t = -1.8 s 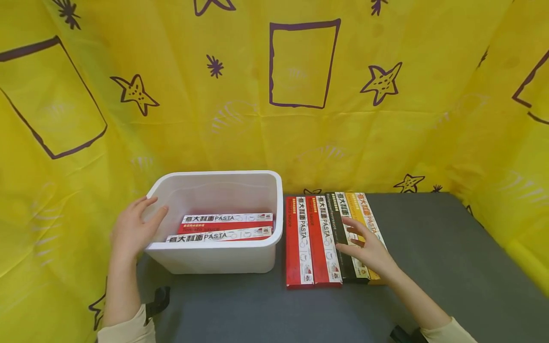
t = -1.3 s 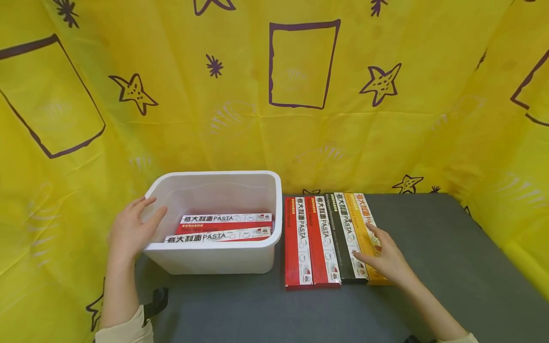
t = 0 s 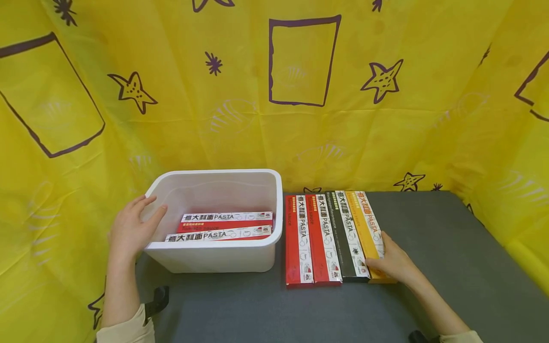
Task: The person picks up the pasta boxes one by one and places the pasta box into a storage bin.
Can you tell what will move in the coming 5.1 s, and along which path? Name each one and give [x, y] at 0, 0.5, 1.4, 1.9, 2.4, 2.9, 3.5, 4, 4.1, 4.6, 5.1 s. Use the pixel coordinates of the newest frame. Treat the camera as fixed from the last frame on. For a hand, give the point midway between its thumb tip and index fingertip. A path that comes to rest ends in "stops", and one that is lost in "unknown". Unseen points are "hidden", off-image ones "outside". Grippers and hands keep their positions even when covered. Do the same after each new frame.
yellow pasta box: [366, 232] [367, 233] [371, 232] [373, 227] [372, 221] [360, 213] [337, 200] [314, 193] [309, 193] [271, 193] [252, 194]
right hand: [369, 248] [374, 247] [380, 249] [387, 242] [385, 237] [375, 227] [353, 215] [331, 210] [326, 210] [296, 207] [274, 205]

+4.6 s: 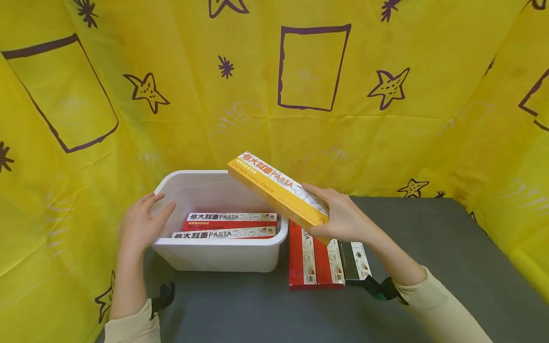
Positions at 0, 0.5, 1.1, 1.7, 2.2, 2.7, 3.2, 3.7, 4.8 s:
yellow pasta box: [278, 193] [259, 194] [239, 204] [227, 213] stops
black pasta box: [353, 257] [353, 257] [353, 257] [353, 257] [353, 257] [353, 257] [353, 257] [353, 257] [351, 233]
right hand: [302, 208] [281, 205] [253, 207] [243, 206] [266, 195] [307, 206] [340, 230] [352, 242] [355, 257]

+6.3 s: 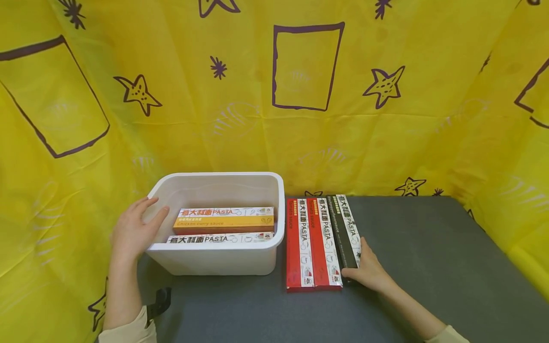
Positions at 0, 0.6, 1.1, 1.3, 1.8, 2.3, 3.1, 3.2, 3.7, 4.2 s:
black pasta box: [345, 236] [348, 236] [350, 235] [351, 233] [350, 224] [343, 212] [321, 196] [317, 196] [291, 197] [262, 202]
right hand: [350, 255] [356, 255] [359, 255] [361, 252] [362, 243] [356, 231] [336, 217] [332, 217] [310, 215] [287, 215]

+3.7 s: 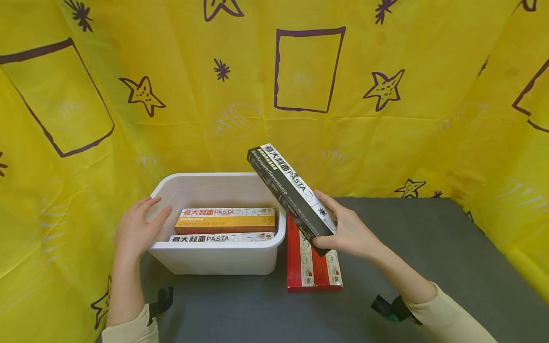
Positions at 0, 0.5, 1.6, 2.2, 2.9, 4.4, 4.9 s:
black pasta box: [293, 196] [264, 202] [238, 226] [219, 233] stops
red pasta box: [326, 266] [326, 266] [326, 266] [326, 266] [326, 266] [326, 266] [324, 240]
right hand: [311, 214] [289, 214] [252, 214] [239, 212] [295, 211] [325, 250] [323, 256]

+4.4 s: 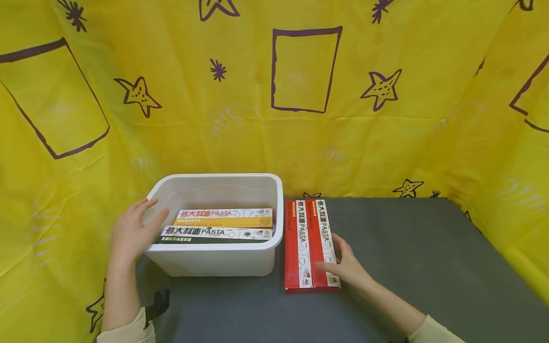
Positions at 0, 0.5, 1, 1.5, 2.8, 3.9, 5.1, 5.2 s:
red pasta box: [322, 242] [321, 241] [320, 241] [322, 241] [325, 239] [332, 224] [310, 200] [307, 199]
right hand: [323, 251] [321, 257] [319, 258] [321, 258] [328, 255] [341, 238] [320, 215] [317, 214]

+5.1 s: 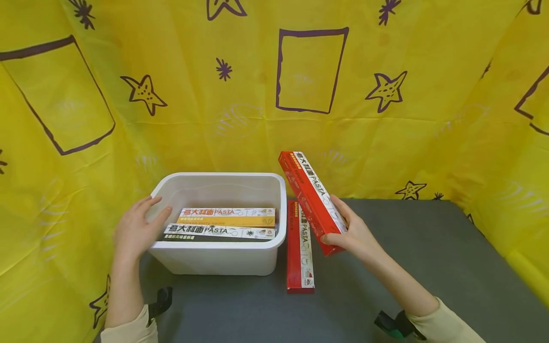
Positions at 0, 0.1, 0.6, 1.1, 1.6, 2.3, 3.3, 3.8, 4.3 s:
red pasta box: [314, 200] [310, 199] [290, 196] [265, 203] [250, 206] [243, 214] [227, 210] stops
right hand: [324, 215] [321, 214] [302, 211] [282, 211] [264, 209] [252, 210] [278, 193] [300, 211] [308, 229]

